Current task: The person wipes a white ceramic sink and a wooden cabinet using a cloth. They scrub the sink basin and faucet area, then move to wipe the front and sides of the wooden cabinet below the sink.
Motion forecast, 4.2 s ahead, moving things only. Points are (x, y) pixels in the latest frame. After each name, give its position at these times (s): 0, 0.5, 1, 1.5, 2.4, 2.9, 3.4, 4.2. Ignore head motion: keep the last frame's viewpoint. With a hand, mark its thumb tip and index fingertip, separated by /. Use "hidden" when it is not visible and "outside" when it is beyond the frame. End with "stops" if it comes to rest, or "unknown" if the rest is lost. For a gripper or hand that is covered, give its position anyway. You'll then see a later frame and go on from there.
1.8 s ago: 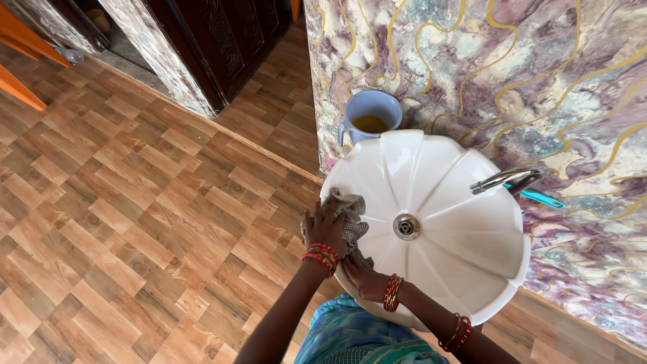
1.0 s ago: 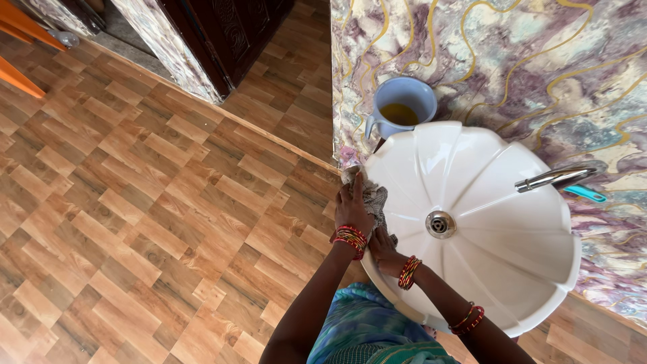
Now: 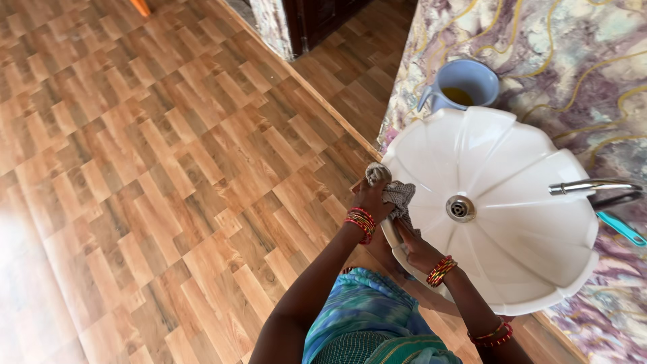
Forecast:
grey and white checked cloth: (394, 193) (409, 229) (414, 249) (448, 276) (530, 297) (502, 304) (502, 291) (518, 267)
left hand: (392, 207)/(388, 179) (409, 246)/(400, 217) (425, 275)/(421, 255) (460, 304)/(452, 271) (531, 326)/(541, 291) (507, 344)/(527, 304) (514, 339)/(531, 285) (548, 311)/(567, 274)
right hand: (412, 253)/(395, 215) (423, 279)/(408, 250) (439, 304)/(431, 275) (481, 335)/(463, 304) (506, 359)/(520, 314) (517, 330)/(572, 309) (534, 308)/(557, 275) (557, 271)/(570, 249)

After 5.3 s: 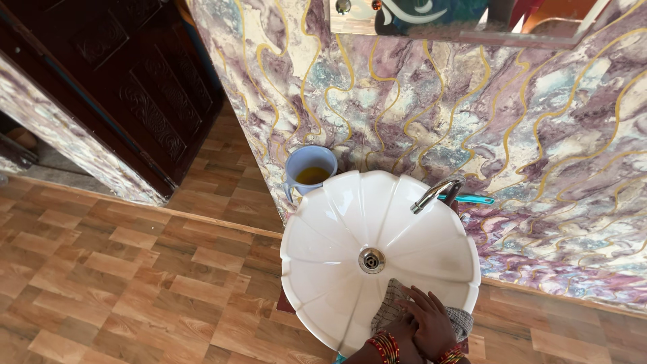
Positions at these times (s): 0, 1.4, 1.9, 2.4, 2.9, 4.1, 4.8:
grey and white checked cloth: (414, 313) (435, 252) (436, 227) (420, 230) (405, 265) (359, 318) (360, 352)
left hand: outside/(433, 321) (457, 283)/(444, 247) (453, 253)/(440, 216) (433, 257)/(417, 224) (416, 288)/(397, 254) (364, 354)/(358, 314) outside/(381, 362)
right hand: (419, 323)/(398, 300) (443, 280)/(459, 243) (443, 248)/(449, 214) (431, 240)/(431, 215) (410, 289)/(410, 255) (372, 348)/(373, 323) outside

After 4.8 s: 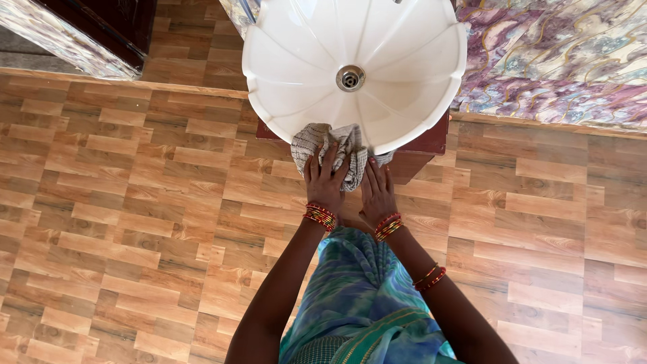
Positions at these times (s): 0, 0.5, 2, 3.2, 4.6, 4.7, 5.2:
grey and white checked cloth: (334, 154) (318, 192) (336, 251) (360, 190) (318, 176) (303, 176) (281, 155)
left hand: (340, 180)/(351, 153) (313, 205)/(326, 189) (335, 261)/(331, 232) (357, 201)/(357, 188) (313, 175)/(307, 167) (301, 173)/(294, 169) (292, 165)/(266, 163)
right hand: (363, 208)/(367, 170) (350, 242)/(356, 205) (344, 262)/(351, 231) (373, 191)/(384, 177) (323, 212)/(339, 178) (308, 212)/(325, 175) (295, 156)/(287, 149)

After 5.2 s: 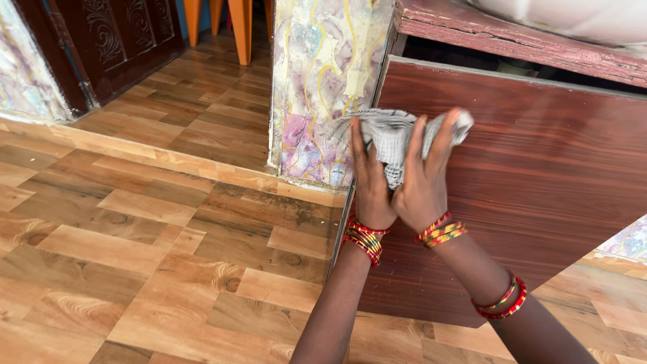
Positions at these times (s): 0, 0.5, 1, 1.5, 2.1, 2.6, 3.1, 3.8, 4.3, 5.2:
grey and white checked cloth: (396, 140) (389, 126) (376, 144) (379, 193) (408, 179) (378, 230) (385, 232) (388, 198) (380, 215) (385, 222)
left hand: (409, 176)/(370, 137) (403, 180)/(352, 143) (394, 200)/(340, 174) (387, 225)/(353, 195) (411, 224)/(374, 186) (384, 263)/(365, 233) (378, 263)/(367, 230) (406, 229)/(360, 195) (399, 249)/(357, 221) (389, 258)/(358, 218)
right hand: (410, 164)/(429, 114) (386, 108)/(378, 71) (369, 139)/(353, 102) (379, 201)/(355, 183) (396, 185)/(380, 160) (375, 249)/(362, 221) (392, 239)/(366, 221) (374, 198)/(360, 183) (368, 220)/(354, 207) (400, 245)/(381, 217)

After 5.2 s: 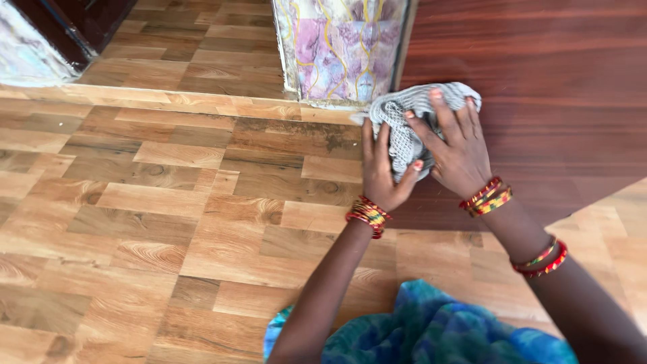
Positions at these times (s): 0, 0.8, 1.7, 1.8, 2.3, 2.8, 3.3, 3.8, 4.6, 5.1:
grey and white checked cloth: (414, 123) (412, 138) (351, 128) (354, 127) (433, 42) outside (391, 76) (435, 56) outside (601, 193)
left hand: (419, 162)/(383, 122) (408, 181)/(406, 145) (353, 139)/(309, 87) (357, 132)/(317, 78) (453, 47)/outside outside (398, 89)/(387, 2) (452, 29)/outside outside (603, 188)/(640, 178)
right hand: (431, 148)/(409, 118) (443, 153)/(424, 117) (597, 154)/outside (591, 151)/(636, 107) (565, 152)/(590, 111) (536, 142)/(604, 114) (578, 152)/(598, 115) outside outside outside

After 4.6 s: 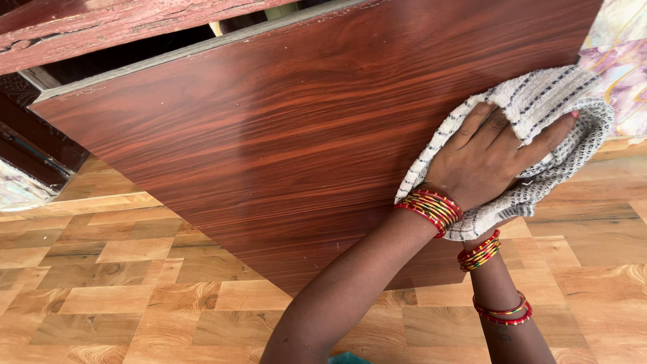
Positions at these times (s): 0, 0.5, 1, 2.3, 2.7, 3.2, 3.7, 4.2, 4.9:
grey and white checked cloth: (511, 147) (488, 216) (426, 261) (232, 185) (244, 208) (251, 207) (281, 192) (315, 174) (298, 186)
left hand: (518, 139)/(572, 121) (489, 211)/(515, 197) (430, 265)/(444, 255) (256, 182)/(226, 155) (261, 215)/(255, 189) (253, 218)/(203, 180) (264, 240)/(214, 186) (250, 217)/(226, 194) (283, 228)/(281, 196)
right hand: (471, 168)/(505, 159) (577, 209)/(578, 176) (536, 258)/(525, 228) (257, 264)/(201, 218) (272, 261)/(227, 228) (307, 215)/(262, 179) (337, 201)/(319, 142) (370, 176)/(356, 119) (322, 215)/(290, 166)

